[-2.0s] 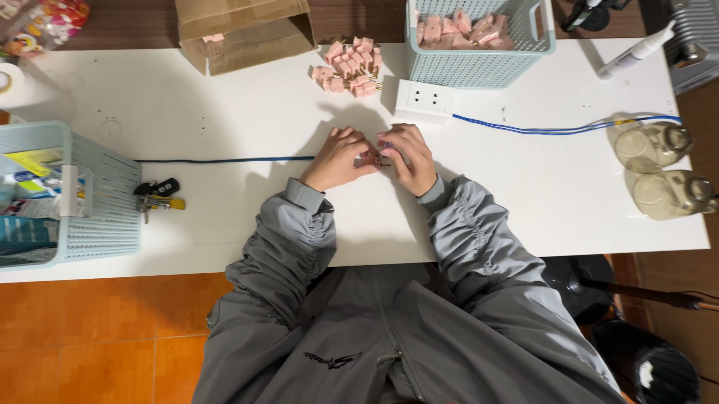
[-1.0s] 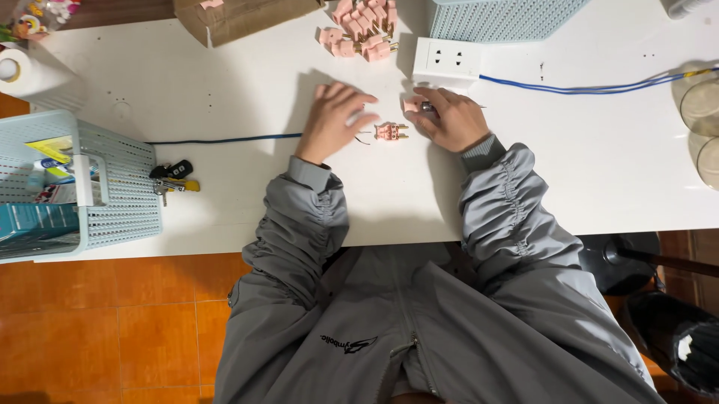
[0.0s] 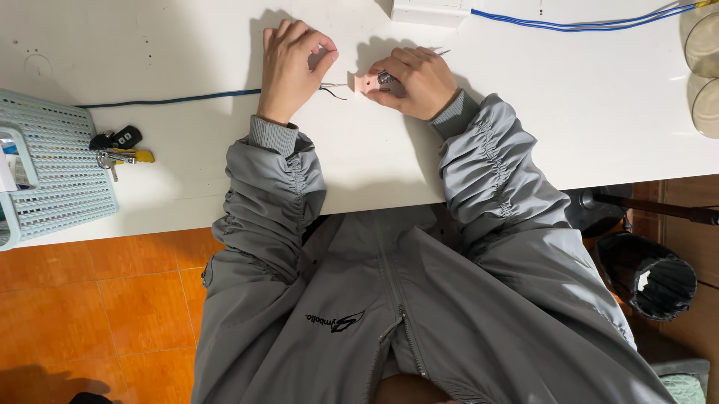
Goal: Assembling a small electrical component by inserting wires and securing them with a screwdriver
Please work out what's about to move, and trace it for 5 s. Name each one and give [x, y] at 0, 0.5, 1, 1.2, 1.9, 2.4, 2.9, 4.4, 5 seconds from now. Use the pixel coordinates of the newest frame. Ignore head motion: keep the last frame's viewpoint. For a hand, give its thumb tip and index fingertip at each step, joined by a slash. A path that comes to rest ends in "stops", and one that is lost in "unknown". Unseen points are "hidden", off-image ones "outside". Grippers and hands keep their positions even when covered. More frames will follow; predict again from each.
pink two-pin plug: [367, 84] [368, 83] [368, 82] [368, 76] [366, 77] [362, 69] [373, 57] [318, 7] [354, 33]
pink plug cover: [366, 82] [368, 82] [368, 81] [368, 76] [366, 77] [362, 68] [372, 57] hidden hidden
clear-handled screwdriver: [398, 72] [396, 72] [397, 73] [393, 66] [390, 68] [391, 64] [398, 58] [359, 55] [384, 56]
left hand: [334, 51]/[329, 55] [337, 49]/[327, 51] [341, 52]/[334, 52] [360, 70]/[357, 67] [365, 73]/[363, 57] [360, 71]/[361, 53] [362, 68]/[374, 54] [320, 26]/[316, 9] [363, 48]/[368, 33]
right hand: [369, 93]/[375, 73] [370, 95]/[376, 69] [368, 94]/[375, 72] [364, 87]/[370, 65] [363, 86]/[369, 63] [363, 82]/[369, 54] [366, 71]/[380, 51] [345, 58]/[344, 55] [364, 43]/[362, 36]

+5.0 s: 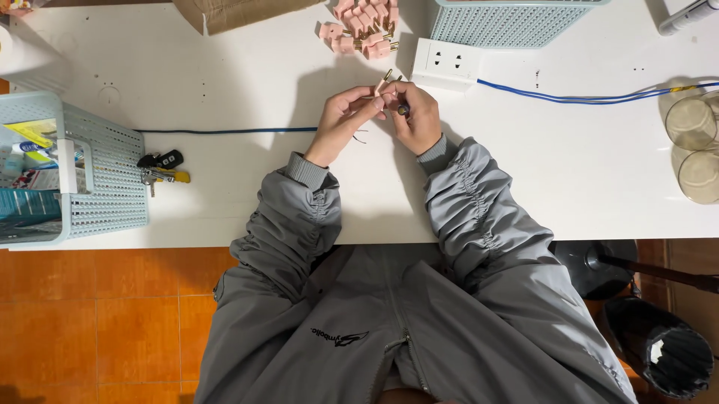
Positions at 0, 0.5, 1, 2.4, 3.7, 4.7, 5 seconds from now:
pink two-pin plug: [381, 89] [383, 90] [347, 62] [369, 76] stops
clear-handled screwdriver: [403, 108] [415, 95] [422, 77] [401, 92] stops
left hand: [387, 100]/[392, 89] [375, 95]/[382, 85] [338, 70]/[346, 60] [369, 89]/[360, 80] stops
right hand: [388, 97]/[386, 91] [392, 91]/[397, 79] [421, 86]/[431, 82] [401, 97]/[407, 91] [409, 91]/[405, 93] [401, 96]/[404, 89] [401, 96]/[402, 89]

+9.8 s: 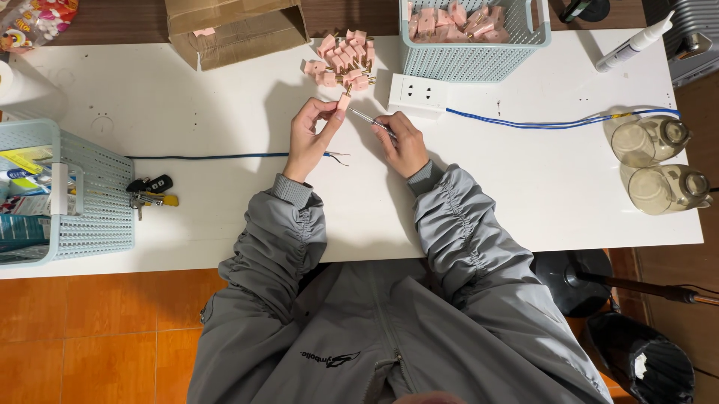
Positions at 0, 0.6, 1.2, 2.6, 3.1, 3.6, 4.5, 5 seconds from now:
pink two-pin plug: [344, 101] [343, 101] [342, 102] [342, 102] [341, 102] [328, 102] [259, 71] [221, 48]
clear-handled screwdriver: [375, 122] [375, 127] [367, 123] [373, 127] [371, 119] [364, 132] hidden hidden
left hand: [343, 112]/[338, 106] [342, 112]/[338, 105] [342, 113]/[338, 106] [340, 112]/[337, 105] [338, 111]/[337, 107] [323, 112]/[319, 104] [243, 95]/[214, 77] [224, 104]/[202, 88]
right hand: [374, 126]/[376, 122] [370, 128]/[373, 125] [373, 123]/[366, 133] [368, 130]/[376, 123] [373, 125]/[377, 119] [366, 135]/[369, 130] [262, 76]/[257, 63] [218, 46]/[230, 50]

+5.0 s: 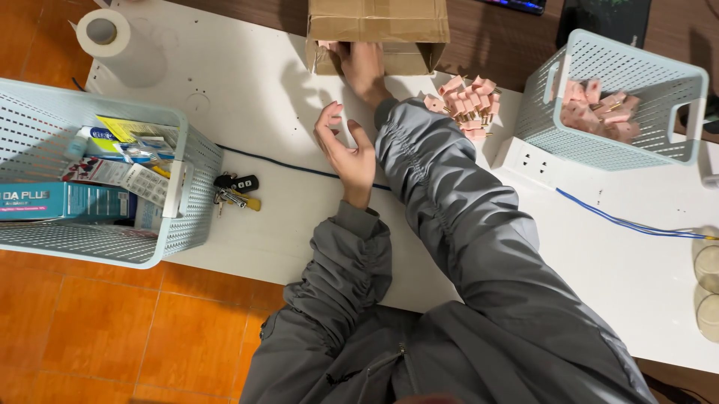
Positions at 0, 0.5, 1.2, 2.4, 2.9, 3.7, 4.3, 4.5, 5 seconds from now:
clear-handled screwdriver: hidden hidden [482, 194] [508, 206] [498, 200] [529, 173] [570, 183] [568, 189] [550, 200]
blue wire with stripped ends: [315, 172] [315, 172] [324, 166] [346, 168] [345, 163] [317, 138] stops
pink two-pin plug: [475, 134] [475, 134] [475, 134] [475, 134] [475, 134] [480, 131] [463, 175] [461, 193] [462, 197]
left hand: [348, 126]/[335, 106] [352, 129]/[346, 108] [427, 205]/[423, 196] [486, 188]/[476, 195] [483, 191]/[472, 197] [480, 147]/[483, 127] [463, 186]/[471, 180] [460, 204]/[462, 196] [475, 213]/[474, 195]
right hand: [333, 44]/[343, 50] [343, 66]/[352, 48] [493, 198]/[485, 190] [491, 196]/[493, 197] [487, 197]/[483, 202] [532, 185]/[535, 176] [576, 179]/[579, 174] [577, 187]/[576, 177] [549, 203]/[554, 186]

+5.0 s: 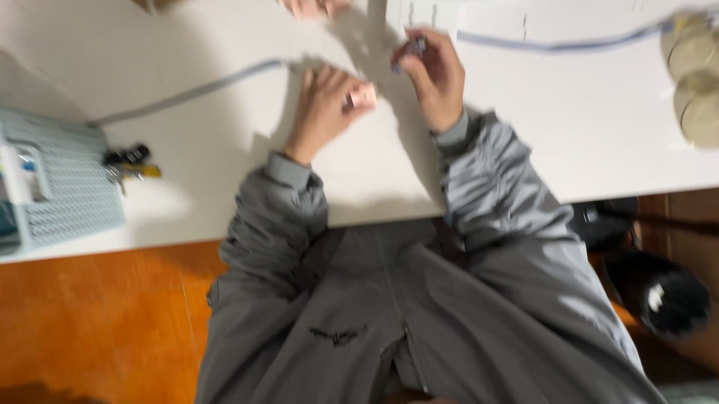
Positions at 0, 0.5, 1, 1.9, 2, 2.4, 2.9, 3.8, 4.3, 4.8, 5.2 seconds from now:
clear-handled screwdriver: [409, 54] [381, 77] [376, 76] [366, 95] [370, 92] [363, 94] [373, 88] stops
left hand: [373, 107]/[362, 88] [371, 106]/[352, 94] [376, 113]/[359, 105] [374, 119]/[353, 107] [371, 119]/[353, 107] [375, 120]/[357, 105] stops
right hand: [405, 57]/[410, 35] [380, 80]/[380, 59] [363, 80]/[378, 60] [361, 96]/[356, 78] [369, 93]/[362, 77] [365, 97]/[356, 81] [368, 94]/[359, 68] [367, 95]/[360, 68] [369, 97]/[363, 65] [370, 93]/[362, 64] [369, 96]/[358, 70]

